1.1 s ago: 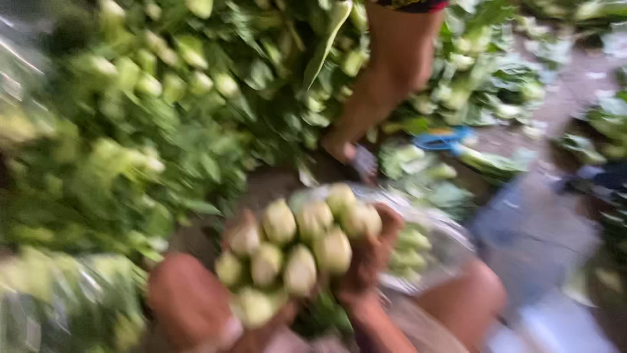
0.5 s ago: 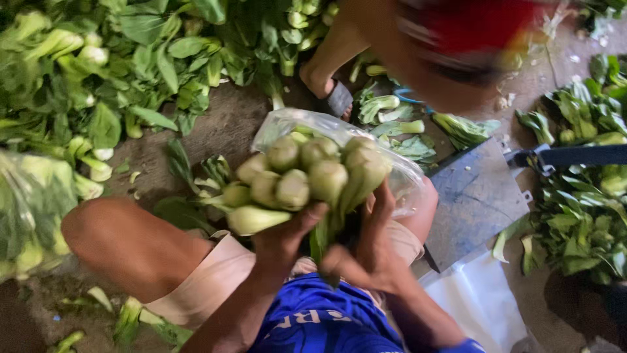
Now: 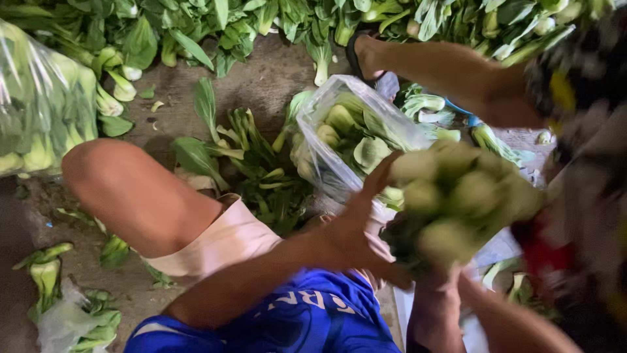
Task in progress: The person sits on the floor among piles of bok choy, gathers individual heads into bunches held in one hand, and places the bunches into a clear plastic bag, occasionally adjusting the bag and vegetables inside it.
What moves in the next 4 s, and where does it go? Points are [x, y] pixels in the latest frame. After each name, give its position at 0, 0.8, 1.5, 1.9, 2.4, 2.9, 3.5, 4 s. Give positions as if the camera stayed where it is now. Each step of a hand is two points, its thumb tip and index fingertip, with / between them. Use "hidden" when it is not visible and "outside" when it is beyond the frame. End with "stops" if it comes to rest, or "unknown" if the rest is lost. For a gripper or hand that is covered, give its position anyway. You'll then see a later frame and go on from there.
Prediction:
bunch of bok choy: [458, 204] [396, 159] [378, 160] [371, 168] [365, 166] [383, 162] [372, 146] [368, 178]
clear plastic bag: [355, 145] [379, 166] [385, 157] [382, 160] [377, 157] [369, 162] [360, 154] [366, 173]
left hand: [410, 272]/[405, 177] [350, 120]/[353, 114] [356, 109]/[370, 114] [360, 104]/[380, 104] [350, 119]/[347, 91] [321, 184]/[325, 164] [326, 166]/[319, 130] [345, 108]/[349, 98]
right hand: [421, 245]/[432, 208] [375, 194]/[435, 143] [378, 156]/[392, 114] [366, 129]/[374, 111] [354, 141]/[361, 116] [314, 197]/[316, 192] [328, 173]/[321, 156] [343, 153]/[352, 127]

